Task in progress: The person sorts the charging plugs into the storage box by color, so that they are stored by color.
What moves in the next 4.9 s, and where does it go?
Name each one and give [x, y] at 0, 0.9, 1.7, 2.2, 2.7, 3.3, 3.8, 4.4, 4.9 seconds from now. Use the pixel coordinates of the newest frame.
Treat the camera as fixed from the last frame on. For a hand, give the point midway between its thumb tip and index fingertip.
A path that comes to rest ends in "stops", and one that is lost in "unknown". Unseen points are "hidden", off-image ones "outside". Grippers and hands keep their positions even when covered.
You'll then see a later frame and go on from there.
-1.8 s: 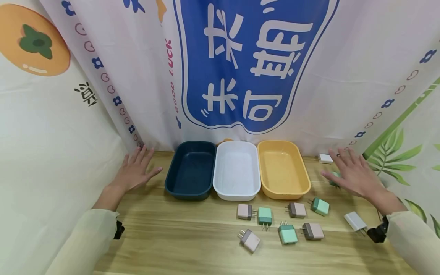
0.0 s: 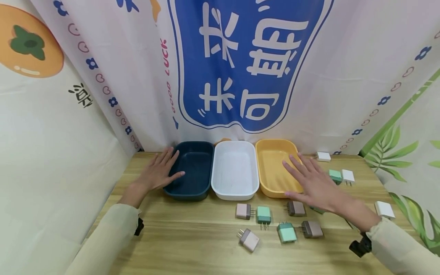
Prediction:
pink and gray charging plug: [249, 240] [249, 240] [249, 240] [249, 240] [249, 240] [249, 240] [249, 243] [242, 233] [233, 218]
right hand: [278, 177] [259, 201] [246, 229] [242, 234] [241, 238] [240, 240] [240, 243] [235, 233] [226, 217]

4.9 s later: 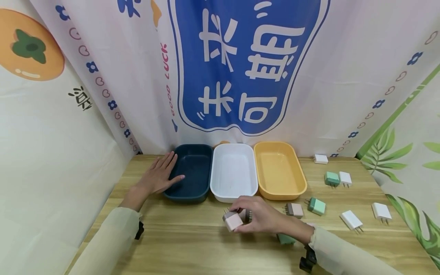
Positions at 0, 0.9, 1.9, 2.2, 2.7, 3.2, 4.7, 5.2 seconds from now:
pink and gray charging plug: [232, 221] [218, 192] [209, 168] [206, 164] [203, 159] [201, 159] [200, 169] [200, 169]
right hand: [226, 220] [211, 193] [203, 167] [200, 164] [197, 158] [195, 158] [197, 159] [200, 165]

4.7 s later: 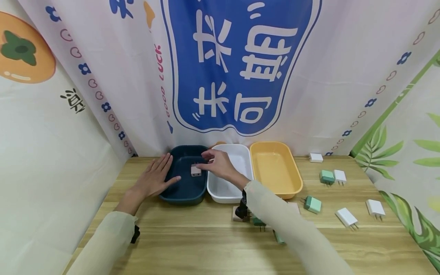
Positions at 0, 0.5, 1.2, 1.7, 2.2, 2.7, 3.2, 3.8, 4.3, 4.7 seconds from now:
right hand: [193, 160] [196, 166] [203, 180] [211, 189] [221, 196] [230, 204] [235, 211] [234, 213] [232, 214] [231, 217]

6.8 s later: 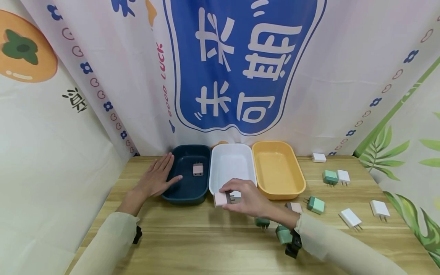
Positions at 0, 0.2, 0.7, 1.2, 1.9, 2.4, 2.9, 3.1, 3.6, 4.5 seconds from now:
pink and gray charging plug: [222, 199] [220, 194] [213, 184] [207, 178] [202, 171] [199, 171] [198, 171] [197, 171] [194, 180] [194, 180]
right hand: [214, 199] [212, 195] [205, 185] [200, 178] [195, 171] [192, 170] [190, 170] [190, 170] [191, 169] [200, 172]

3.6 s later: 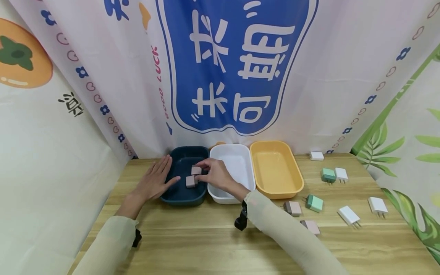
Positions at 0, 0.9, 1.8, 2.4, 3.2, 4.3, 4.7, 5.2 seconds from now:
right hand: [190, 171] [198, 173] [214, 190] [238, 201] [265, 213] [297, 225] [300, 226] [300, 228]

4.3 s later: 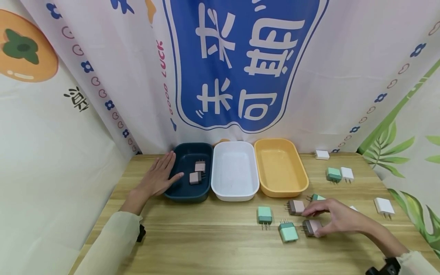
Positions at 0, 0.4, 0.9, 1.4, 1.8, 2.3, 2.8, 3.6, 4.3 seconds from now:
pink and gray charging plug: [313, 228] [313, 227] [313, 227] [312, 226] [310, 223] [298, 220] [282, 210] [252, 195] [229, 187]
right hand: [301, 224] [304, 225] [303, 227] [302, 227] [300, 223] [289, 220] [274, 211] [244, 197] [221, 186]

